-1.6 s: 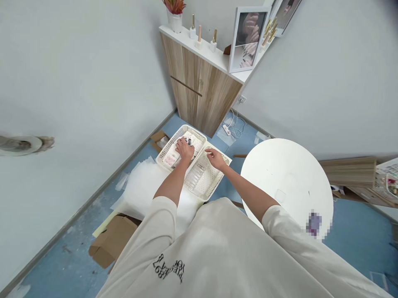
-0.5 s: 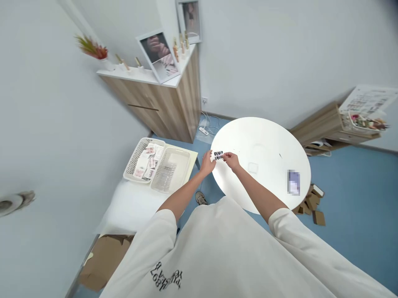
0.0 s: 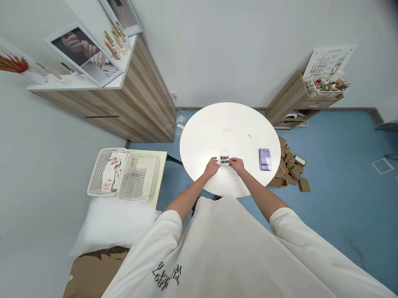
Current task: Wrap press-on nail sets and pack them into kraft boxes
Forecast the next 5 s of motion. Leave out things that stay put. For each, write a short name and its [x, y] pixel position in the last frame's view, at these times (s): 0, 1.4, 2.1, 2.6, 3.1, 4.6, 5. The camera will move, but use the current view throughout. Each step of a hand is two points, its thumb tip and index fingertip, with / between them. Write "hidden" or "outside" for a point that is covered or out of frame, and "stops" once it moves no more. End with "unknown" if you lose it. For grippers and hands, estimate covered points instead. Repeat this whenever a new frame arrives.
card of dark press-on nails: [225, 161] [224, 164] [224, 162] [222, 161] [223, 162] [200, 156] [200, 156]
small clear plastic case: [225, 154] [224, 154] [224, 161] [222, 162] [222, 162] [200, 156] [200, 156]
left hand: [220, 166]/[217, 158] [222, 158]/[221, 152] [218, 163]/[221, 157] [216, 170]/[221, 163] [216, 177]/[222, 169] [194, 183]/[199, 170] [204, 201]/[205, 188]
right hand: [229, 161]/[228, 162] [229, 157]/[230, 151] [232, 155]/[229, 155] [229, 170]/[227, 164] [228, 175]/[225, 166] [208, 182]/[209, 171] [220, 196]/[218, 188]

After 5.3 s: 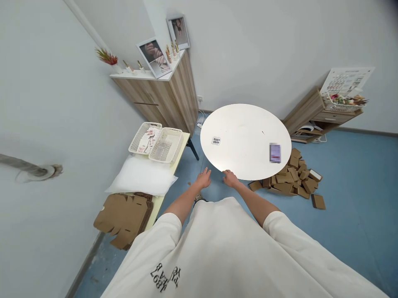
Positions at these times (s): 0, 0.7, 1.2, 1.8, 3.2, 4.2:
sheet of bubble wrap: [144, 176] [144, 176] [139, 175] [138, 176] [193, 169] [231, 156]
left hand: [209, 180]/[211, 170] [168, 189]/[170, 181] [159, 187]/[161, 181] [156, 188]/[159, 182] [200, 170]/[202, 164] [228, 159]/[227, 155]
right hand: [225, 178]/[223, 172] [181, 185]/[180, 181] [169, 187]/[168, 182] [164, 186]/[163, 181] [217, 159]/[216, 154] [251, 152]/[252, 150]

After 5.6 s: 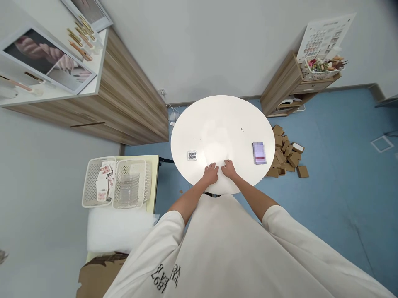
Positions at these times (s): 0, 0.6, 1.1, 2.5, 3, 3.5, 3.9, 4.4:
card of dark press-on nails: [192, 155] [192, 155] [193, 156] [216, 157] [216, 156] [216, 157] [216, 155] hidden
small clear plastic case: [192, 155] [192, 155] [193, 156] [216, 157] [216, 156] [216, 157] [216, 155] hidden
sheet of bubble wrap: [216, 159] [215, 159] [212, 156] [216, 153] stops
left hand: [215, 175]/[218, 168] [209, 173]/[213, 169] [188, 161]/[193, 154] [213, 161]/[218, 155] [212, 162]/[217, 156] [212, 156]/[214, 154] [211, 161]/[215, 160] [212, 161]/[217, 156]
right hand: [223, 167]/[224, 161] [225, 172]/[223, 167] [221, 172]/[220, 167] [225, 172]/[221, 170] [224, 172]/[221, 170] [224, 160]/[223, 161] [224, 155]/[223, 156] [223, 152]/[222, 153]

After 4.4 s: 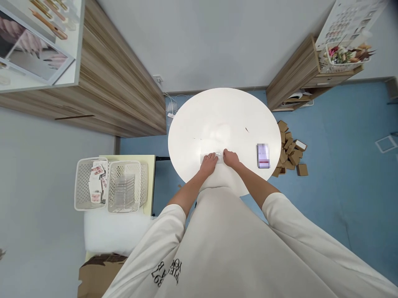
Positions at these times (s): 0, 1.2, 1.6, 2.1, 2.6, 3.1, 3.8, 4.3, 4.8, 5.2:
sheet of bubble wrap: [216, 153] [216, 163] [217, 164] [217, 162] [218, 164] [220, 166] [220, 164] [223, 162] [219, 161] [220, 158]
left hand: [213, 165]/[218, 158] [215, 173]/[216, 166] [214, 168]/[215, 167] [213, 172]/[219, 158] [214, 173]/[219, 161] [216, 176]/[220, 163] [215, 167]/[218, 164] [216, 168]/[218, 157] [217, 176]/[224, 165] [214, 174]/[222, 164]
right hand: [225, 155]/[224, 156] [223, 170]/[218, 168] [221, 168]/[220, 167] [221, 163]/[220, 160] [224, 169]/[222, 160] [224, 174]/[221, 161] [224, 166]/[221, 161] [232, 166]/[235, 160] [227, 162]/[233, 161] [227, 164]/[227, 164]

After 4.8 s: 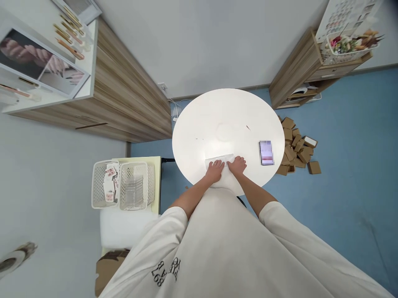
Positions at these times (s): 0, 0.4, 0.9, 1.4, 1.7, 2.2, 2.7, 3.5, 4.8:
sheet of bubble wrap: [221, 160] [221, 156] [218, 158] [214, 156] stops
left hand: [219, 174]/[225, 163] [216, 172]/[223, 162] [210, 169]/[211, 160] [208, 166]/[203, 162] [210, 165]/[208, 164] [217, 165]/[216, 164] [219, 163]/[221, 163] [217, 168]/[222, 162] [215, 172]/[216, 159]
right hand: [228, 160]/[234, 159] [228, 162]/[229, 162] [222, 163]/[220, 161] [224, 171]/[218, 160] [222, 171]/[218, 160] [223, 177]/[218, 165] [227, 174]/[220, 167] [227, 174]/[221, 166] [221, 150]/[219, 150]

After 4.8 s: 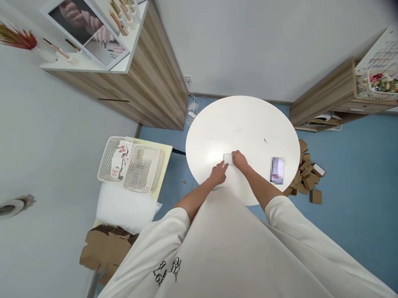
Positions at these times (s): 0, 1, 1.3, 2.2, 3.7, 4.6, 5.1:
sheet of bubble wrap: [228, 159] [210, 154] [203, 152] stops
flat kraft box blank: [104, 252] [104, 252] [104, 252] [104, 252] [100, 264] [93, 270] [88, 273]
left hand: [224, 176]/[227, 164] [204, 168]/[208, 156] [197, 167]/[201, 155] [213, 191]/[215, 179] [121, 275]/[117, 269] [105, 288]/[108, 280] [99, 297]/[99, 286]
right hand: [234, 156]/[232, 155] [214, 162]/[214, 153] [206, 162]/[207, 152] [227, 190]/[227, 181] [135, 266]/[131, 258] [118, 275]/[111, 268] [114, 284]/[108, 280]

